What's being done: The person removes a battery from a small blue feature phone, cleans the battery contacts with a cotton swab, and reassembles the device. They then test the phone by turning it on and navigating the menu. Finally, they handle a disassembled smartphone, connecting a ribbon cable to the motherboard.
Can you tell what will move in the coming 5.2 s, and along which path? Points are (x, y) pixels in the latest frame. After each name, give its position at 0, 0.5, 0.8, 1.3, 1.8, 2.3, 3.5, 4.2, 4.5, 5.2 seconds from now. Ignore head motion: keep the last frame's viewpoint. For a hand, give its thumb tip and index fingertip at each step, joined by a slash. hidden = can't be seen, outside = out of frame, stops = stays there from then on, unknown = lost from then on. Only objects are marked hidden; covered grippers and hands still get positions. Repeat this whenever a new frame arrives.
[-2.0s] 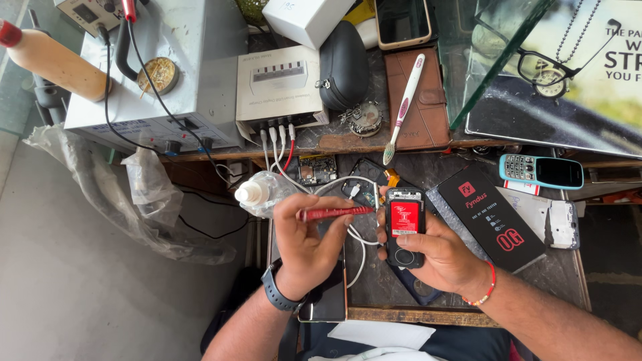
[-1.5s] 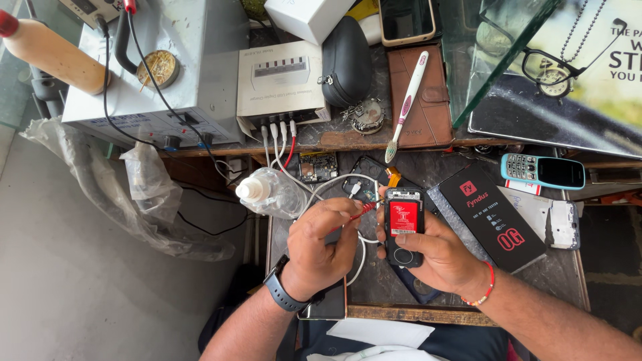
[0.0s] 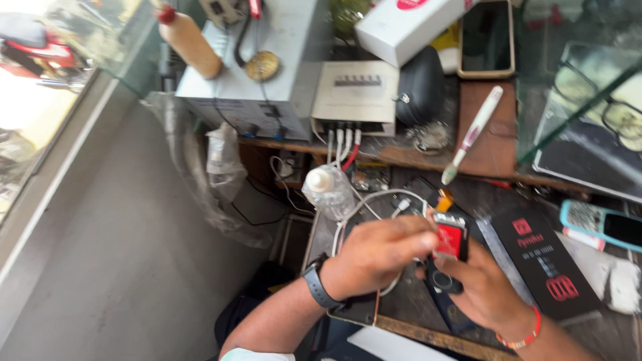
red precision screwdriver: hidden hidden hidden (390, 218) (442, 333) (440, 304) stops
dark blue feature phone: (448, 252) (446, 246) (448, 247) (457, 247) (526, 225) (527, 222) (508, 210) (455, 227) (463, 219) (454, 220)
blue phone back cover: (450, 311) (450, 311) (450, 311) (450, 311) (450, 311) (459, 299) (448, 240) (419, 200) (431, 216) (446, 223)
left hand: (426, 250)/(445, 234) (416, 239)/(440, 224) (416, 227)/(428, 206) (399, 222)/(358, 182) (430, 319)/(438, 325) (437, 289)/(437, 288) (436, 247)/(445, 230) (418, 215)/(414, 185) (423, 229)/(424, 188) (435, 237)/(435, 202)
right hand: (439, 256)/(428, 219) (439, 251)/(424, 230) (440, 254)/(427, 226) (453, 257)/(436, 216) (557, 216)/(516, 186) (565, 211)/(515, 182) (530, 211)/(532, 188) (464, 239)/(457, 207) (473, 230)/(460, 207) (465, 231)/(450, 202)

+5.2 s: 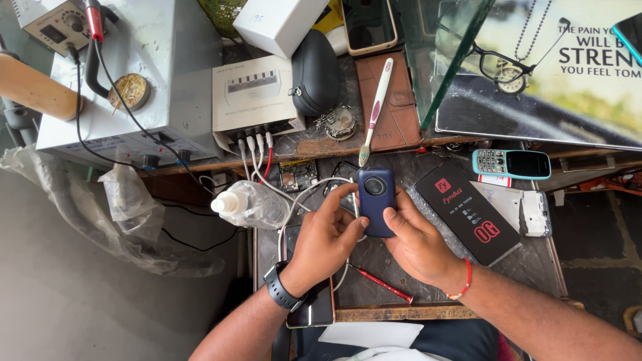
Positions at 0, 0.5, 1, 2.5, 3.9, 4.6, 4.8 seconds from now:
dark blue feature phone: (378, 202) (388, 209) (384, 214) (379, 206) (378, 206) (395, 209) (397, 209)
left hand: (364, 223)/(357, 188) (365, 230)/(365, 199) (371, 233)/(371, 212) (365, 223)/(379, 216) (367, 225)/(381, 208) (372, 231)/(382, 218) (377, 239)/(377, 224)
right hand: (390, 210)/(373, 184) (410, 191)/(391, 180) (410, 196)/(395, 191) (385, 225)/(374, 188) (373, 243)/(389, 170) (398, 208)/(386, 202) (400, 209)/(386, 207)

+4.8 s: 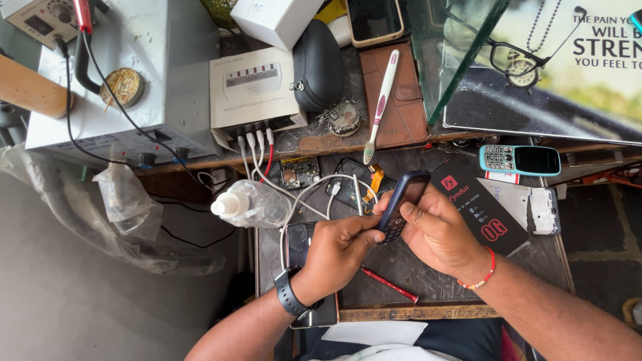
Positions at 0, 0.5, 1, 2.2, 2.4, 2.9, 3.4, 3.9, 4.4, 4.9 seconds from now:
dark blue feature phone: (402, 206) (411, 208) (408, 205) (387, 201) stops
left hand: (381, 236)/(381, 220) (388, 248)/(391, 223) (382, 238)/(381, 227) (372, 229)/(374, 197) (369, 229)/(371, 197) (371, 230)/(372, 195) (370, 231)/(371, 195) (371, 231)/(371, 192) (372, 233)/(372, 193) (371, 235)/(370, 188)
right hand: (406, 206)/(390, 203) (401, 230)/(405, 184) (393, 230)/(401, 197) (384, 227)/(373, 201) (388, 227)/(371, 204) (385, 233)/(374, 201) (394, 227)/(373, 202) (384, 234)/(373, 199) (391, 230)/(373, 199) (394, 236)/(372, 198)

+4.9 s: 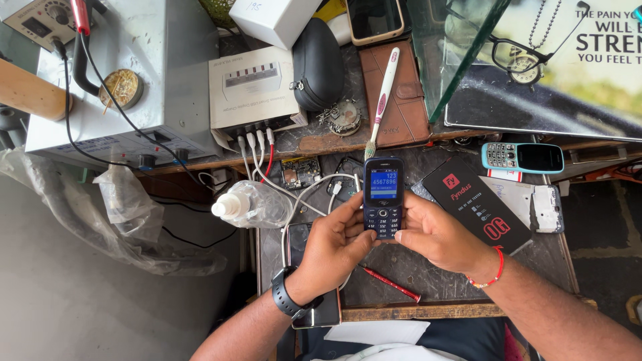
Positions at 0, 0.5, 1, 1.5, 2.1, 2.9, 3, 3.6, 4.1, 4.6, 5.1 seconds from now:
left hand: (371, 236)/(369, 189) (376, 238)/(369, 187) (376, 237)/(371, 189) (376, 236)/(375, 194) (369, 222)/(374, 197) (370, 219)/(374, 202) (371, 220)/(375, 205) (373, 226)/(373, 204) (373, 227)/(372, 205) (372, 225)/(373, 206) (372, 226)/(372, 211)
right hand: (395, 237)/(372, 199) (390, 237)/(372, 203) (386, 232)/(369, 204) (392, 221)/(371, 209) (388, 225)/(368, 209) (387, 226)/(367, 209) (388, 227)/(368, 212) (388, 224)/(367, 212) (387, 226)/(368, 213) stops

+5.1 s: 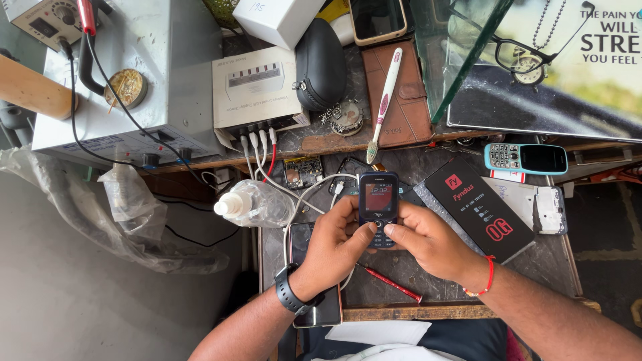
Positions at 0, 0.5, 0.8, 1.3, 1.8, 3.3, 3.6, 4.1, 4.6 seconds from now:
dark blue feature phone: (378, 209) (373, 211) (375, 210) (373, 212) (374, 210) (602, 78) outside outside hidden
left hand: (374, 226)/(374, 211) (375, 229)/(370, 212) (374, 227)/(372, 211) (373, 225)/(372, 211) (373, 227)/(371, 211) (375, 269)/(374, 250) (371, 263)/(369, 244) (389, 261)/(387, 242) (389, 231)/(369, 235)
right hand: (387, 229)/(367, 216) (386, 234)/(366, 217) (387, 231)/(366, 214) (384, 234)/(365, 215) (384, 231)/(366, 218) (542, 122)/outside outside outside outside

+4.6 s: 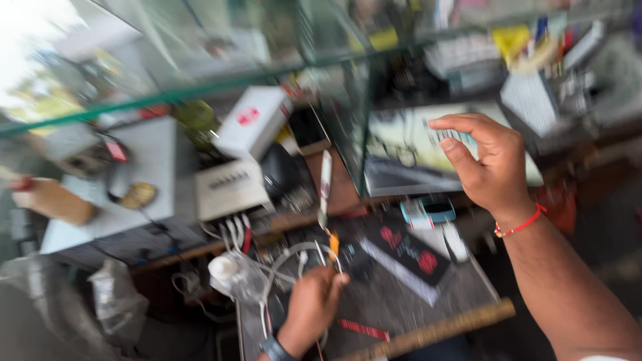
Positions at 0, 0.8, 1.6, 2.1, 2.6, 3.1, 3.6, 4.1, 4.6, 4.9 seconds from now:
smartphone with black Fyndus OG screen film: (409, 252) (409, 252) (423, 252) (424, 251) (394, 248) (343, 255) (353, 254) (349, 259) (343, 253) (346, 241)
left hand: (345, 278)/(332, 286) (359, 284)/(354, 272) (361, 285)/(355, 275) (362, 286)/(356, 277) (359, 279)/(347, 251) (339, 267)/(334, 245) (348, 274)/(339, 247) (347, 278)/(338, 248) (343, 273)/(323, 241) (343, 271)/(334, 245)
right hand: (445, 139)/(438, 124) (431, 284)/(435, 244) (424, 283)/(432, 246) (431, 268)/(427, 251) (404, 270)/(397, 251) (364, 266)/(350, 258) (364, 272)/(358, 275) (364, 272)/(357, 276) (362, 266)/(350, 263) (366, 255)/(356, 252)

